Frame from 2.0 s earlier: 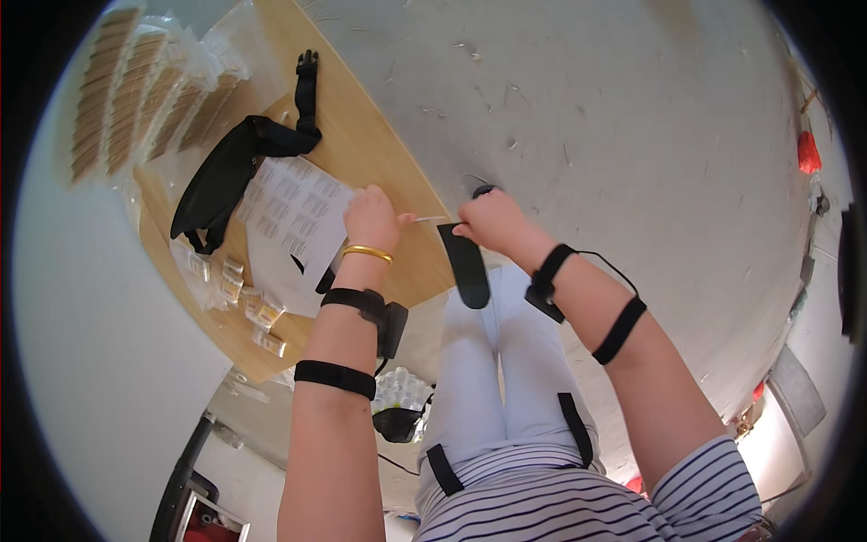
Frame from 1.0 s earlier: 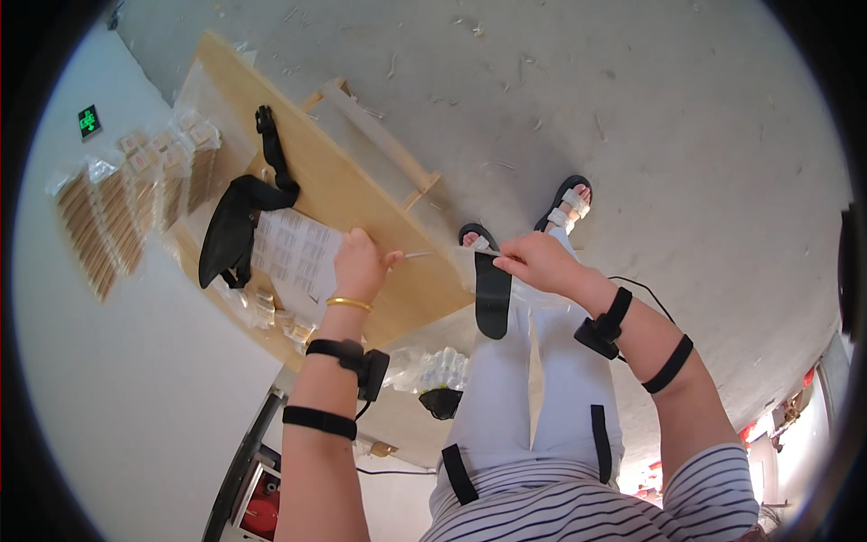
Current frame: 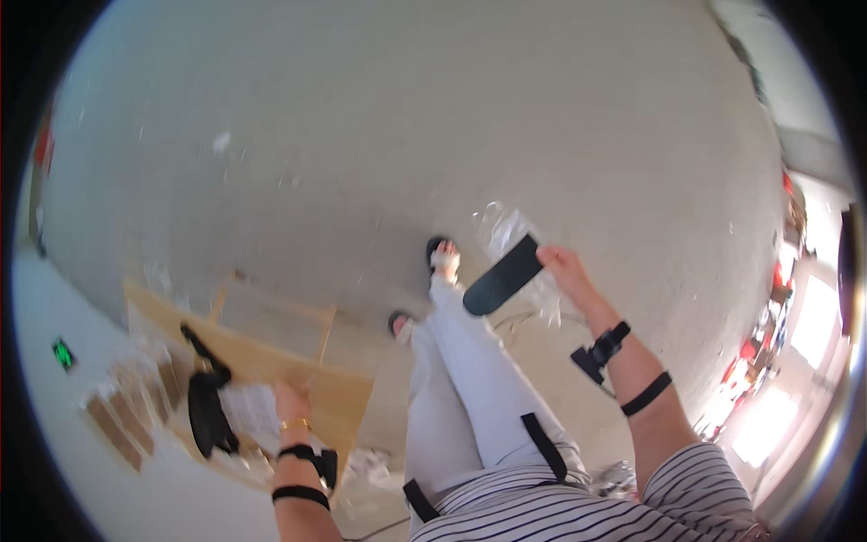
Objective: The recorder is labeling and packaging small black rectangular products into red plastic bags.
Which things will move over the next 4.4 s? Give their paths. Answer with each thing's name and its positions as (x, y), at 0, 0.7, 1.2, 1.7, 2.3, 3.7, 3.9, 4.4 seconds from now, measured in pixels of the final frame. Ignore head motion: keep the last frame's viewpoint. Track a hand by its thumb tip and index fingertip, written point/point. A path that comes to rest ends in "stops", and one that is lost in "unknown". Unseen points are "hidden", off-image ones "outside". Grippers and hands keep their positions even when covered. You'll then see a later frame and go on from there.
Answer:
black flat piece in clear plastic sleeve: (504, 275) (696, 255) (751, 274) (794, 239) (801, 189) (803, 233) (803, 235) (798, 239)
left hand: (304, 390)/(281, 381) (363, 266)/(346, 253) (732, 185)/(726, 168) (783, 250)/(798, 233) (793, 190)/(803, 184) (797, 225)/(797, 231) (797, 226)/(797, 230) (794, 233)/(794, 237)
right hand: (534, 254)/(529, 261) (711, 260)/(698, 257) (754, 294)/(746, 296) (786, 244)/(781, 248) (799, 198)/(794, 195) (799, 242)/(794, 238) (800, 244)/(794, 243) (798, 252)/(793, 255)

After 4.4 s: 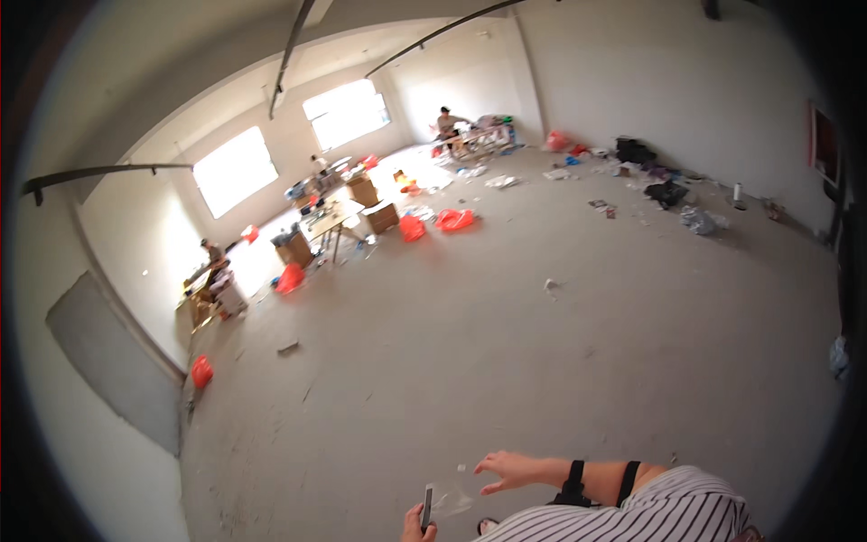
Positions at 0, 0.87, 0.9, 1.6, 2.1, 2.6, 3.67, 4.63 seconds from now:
black flat piece in clear plastic sleeve: (428, 508) (348, 347) (346, 346) (309, 291) (283, 273) (259, 252) (230, 268) (229, 253)
left hand: (430, 522)/(421, 503) (347, 365)/(347, 353) (346, 360)/(345, 348) (304, 293)/(307, 291) (280, 270)/(279, 274) (259, 250)/(258, 253) (229, 268)/(228, 270) (228, 254)/(228, 254)
right hand: (477, 492)/(474, 471) (355, 348)/(355, 352) (353, 344)/(353, 349) (313, 286)/(313, 290) (288, 265)/(289, 270) (267, 242)/(268, 246) (243, 255)/(245, 255) (232, 251)/(232, 250)

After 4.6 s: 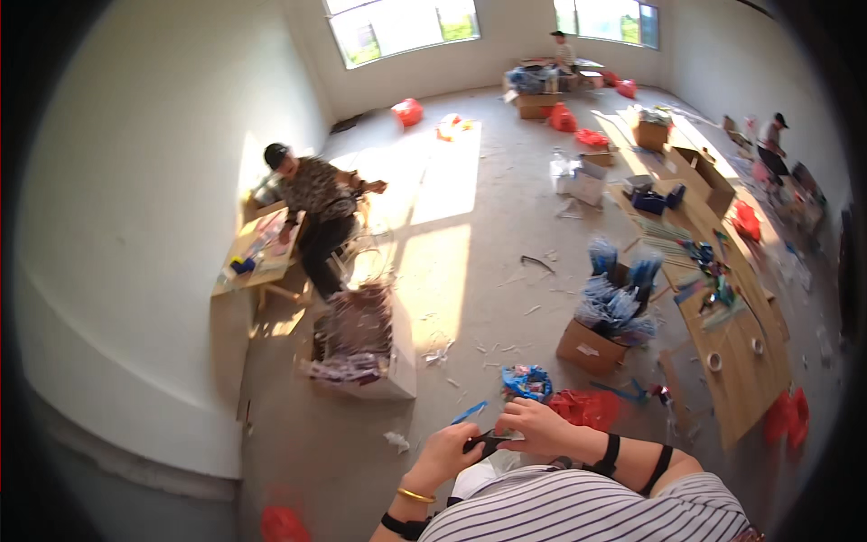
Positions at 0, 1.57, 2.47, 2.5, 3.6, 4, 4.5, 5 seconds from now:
black flat piece in clear plastic sleeve: (485, 442) (447, 151) (480, 99) (482, 98) (511, 73) (511, 68) (514, 66) (521, 62)
left hand: (480, 449)/(474, 440) (449, 148)/(446, 156) (480, 101)/(474, 104) (481, 100)/(475, 103) (511, 74)/(507, 77) (512, 71)/(509, 74) (515, 67)/(512, 70) (521, 65)/(517, 67)
right hand: (507, 443)/(510, 428) (454, 142)/(455, 140) (489, 95)/(488, 92) (490, 94)/(489, 92) (518, 71)/(517, 69) (517, 65)/(517, 64) (520, 63)/(518, 62) (527, 60)/(526, 59)

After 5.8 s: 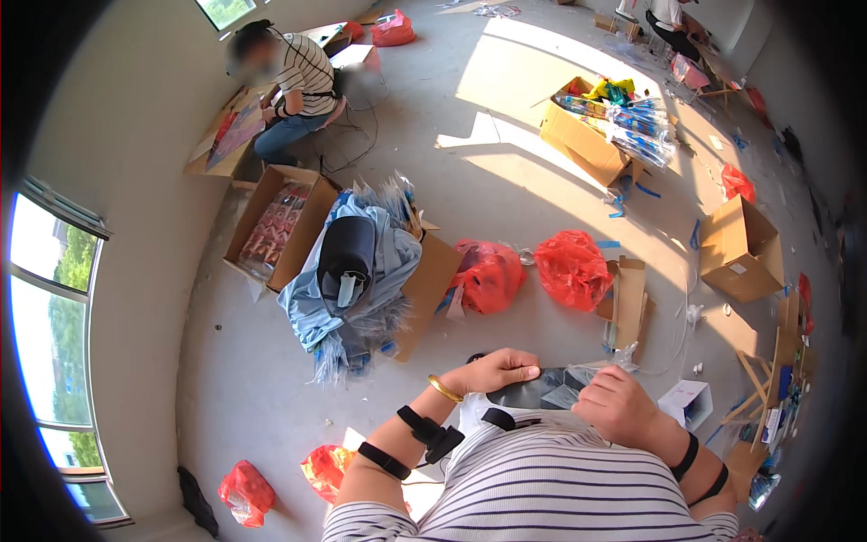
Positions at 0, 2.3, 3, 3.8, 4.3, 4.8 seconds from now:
black flat piece in clear plastic sleeve: (539, 389) (628, 369) (544, 334) (522, 297) (552, 296) (526, 310)
red plastic bag of blue and pink scraps: (486, 275) (486, 275) (486, 275) (492, 275) (508, 267) (499, 269)
left hand: (541, 370)/(522, 381) (494, 342)/(490, 335) (475, 290)/(474, 276) (497, 311)/(500, 312) (492, 255)/(485, 241) (481, 295)/(482, 289)
right hand: (588, 414)/(586, 411) (661, 352)/(657, 337) (551, 318)/(543, 307) (526, 273)/(524, 255) (542, 272)/(541, 266) (528, 291)/(524, 285)

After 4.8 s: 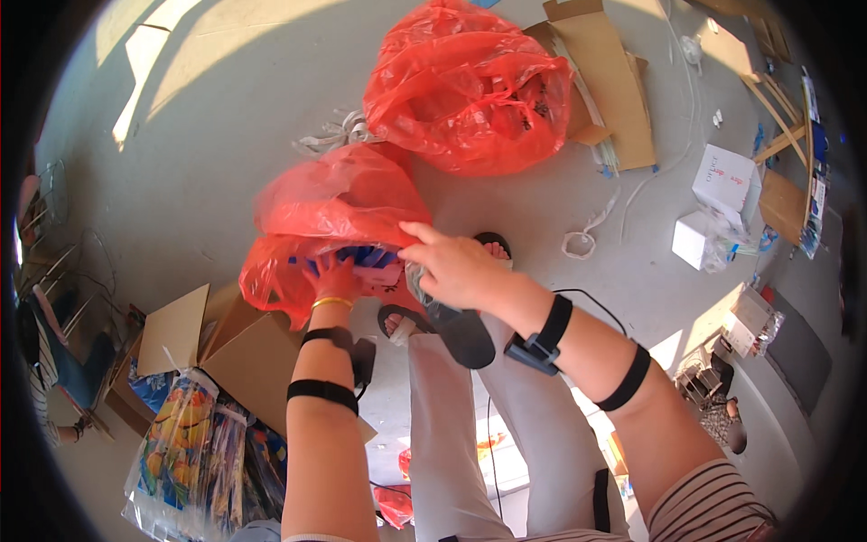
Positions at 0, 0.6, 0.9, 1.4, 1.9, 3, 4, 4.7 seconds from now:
black flat piece in clear plastic sleeve: (458, 325) (498, 471) outside outside hidden hidden (750, 517) hidden
left hand: (357, 277)/(349, 256) (499, 478)/(493, 466) outside outside unknown
right hand: (428, 273)/(408, 255) (549, 452)/(529, 427) outside unknown

